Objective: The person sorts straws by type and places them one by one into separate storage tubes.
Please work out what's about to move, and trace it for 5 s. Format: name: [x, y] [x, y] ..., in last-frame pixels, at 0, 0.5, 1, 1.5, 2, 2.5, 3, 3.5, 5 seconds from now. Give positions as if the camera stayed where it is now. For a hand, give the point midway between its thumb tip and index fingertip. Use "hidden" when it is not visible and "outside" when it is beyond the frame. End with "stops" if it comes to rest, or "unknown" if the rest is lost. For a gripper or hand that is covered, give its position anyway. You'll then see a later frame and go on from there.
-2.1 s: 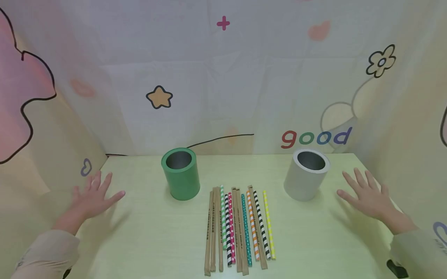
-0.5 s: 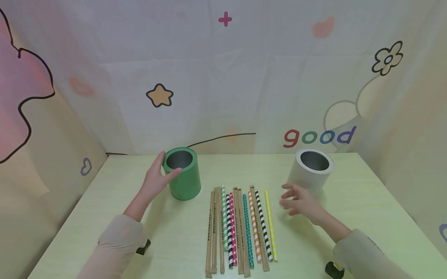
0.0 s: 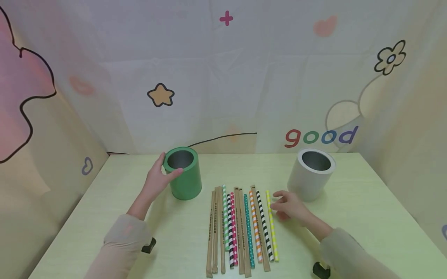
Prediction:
yellow straw: [272, 226] [272, 225] [276, 228] [277, 221] [264, 197] [242, 144] [221, 133] [200, 149] [190, 160]
right hand: [270, 196] [267, 198] [268, 199] [268, 192] [258, 172] [246, 131] [231, 123] [212, 135] [234, 173]

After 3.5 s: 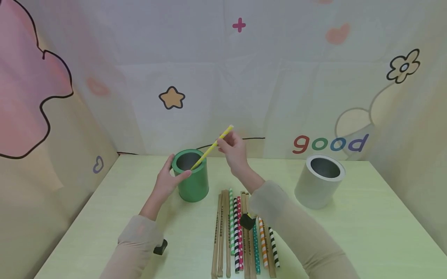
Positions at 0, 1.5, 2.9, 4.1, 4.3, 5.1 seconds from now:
yellow straw: [209, 151] [198, 161] stops
black and white striped straw: [272, 235] [272, 235] [274, 231] [280, 210] [277, 198] [242, 139]
right hand: [221, 138] [241, 176] [265, 203] [269, 182] [266, 169] [254, 127]

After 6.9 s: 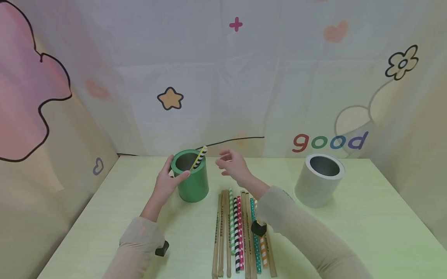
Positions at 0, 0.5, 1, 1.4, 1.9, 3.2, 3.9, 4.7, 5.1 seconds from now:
orange and white striped straw: [263, 247] [263, 247] [263, 247] [263, 235] [263, 236] [268, 203] [244, 146] [212, 148] [202, 158]
brown paper-wrapped straw: [269, 244] [269, 244] [269, 244] [269, 244] [281, 237] [285, 236] stops
right hand: [221, 156] [239, 171] [248, 189] [253, 196] [256, 203] [254, 171] [256, 122] [227, 135] [214, 145]

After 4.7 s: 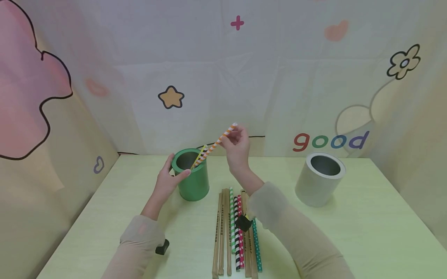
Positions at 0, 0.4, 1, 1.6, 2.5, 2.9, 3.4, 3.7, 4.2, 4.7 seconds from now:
orange and white striped straw: [213, 147] [203, 157] [200, 159] stops
teal polka-dot straw: [256, 235] [256, 235] [256, 235] [256, 235] [257, 235] [260, 236] [266, 236] [266, 235] [263, 223] [258, 199]
right hand: [228, 134] [215, 144] [210, 153] [232, 175] [249, 201] [252, 205] [254, 206] [255, 203] [253, 192] [249, 173]

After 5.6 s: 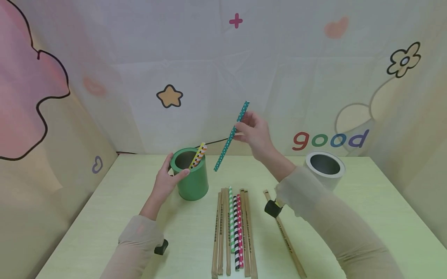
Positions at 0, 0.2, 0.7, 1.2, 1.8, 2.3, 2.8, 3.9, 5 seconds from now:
teal polka-dot straw: [231, 136] [226, 131] [212, 143] [203, 153] [201, 157] stops
pink patterned straw: [240, 231] [240, 231] [240, 231] [240, 231] [240, 231] [240, 231] [240, 231] [241, 232] [251, 223]
bunch of brown paper-wrapped straws: [247, 233] [247, 233] [247, 233] [247, 233] [247, 233] [247, 233] [247, 233] [252, 235] [266, 234]
right hand: [238, 122] [235, 119] [222, 130] [209, 144] [211, 157] [225, 175] [234, 189] [237, 201] [242, 191]

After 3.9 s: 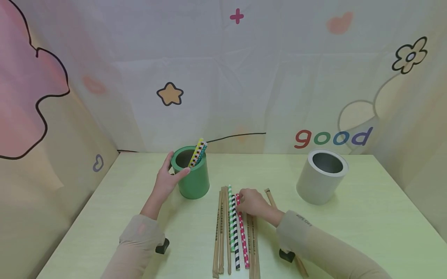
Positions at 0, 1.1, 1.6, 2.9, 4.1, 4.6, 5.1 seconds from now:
pink patterned straw: [242, 231] [252, 222] [247, 194] [208, 143] [199, 159] stops
bunch of brown paper-wrapped straws: [253, 234] [268, 234] stops
right hand: [238, 200] [243, 190] [240, 165] [222, 129] [214, 158] [226, 174] [234, 192]

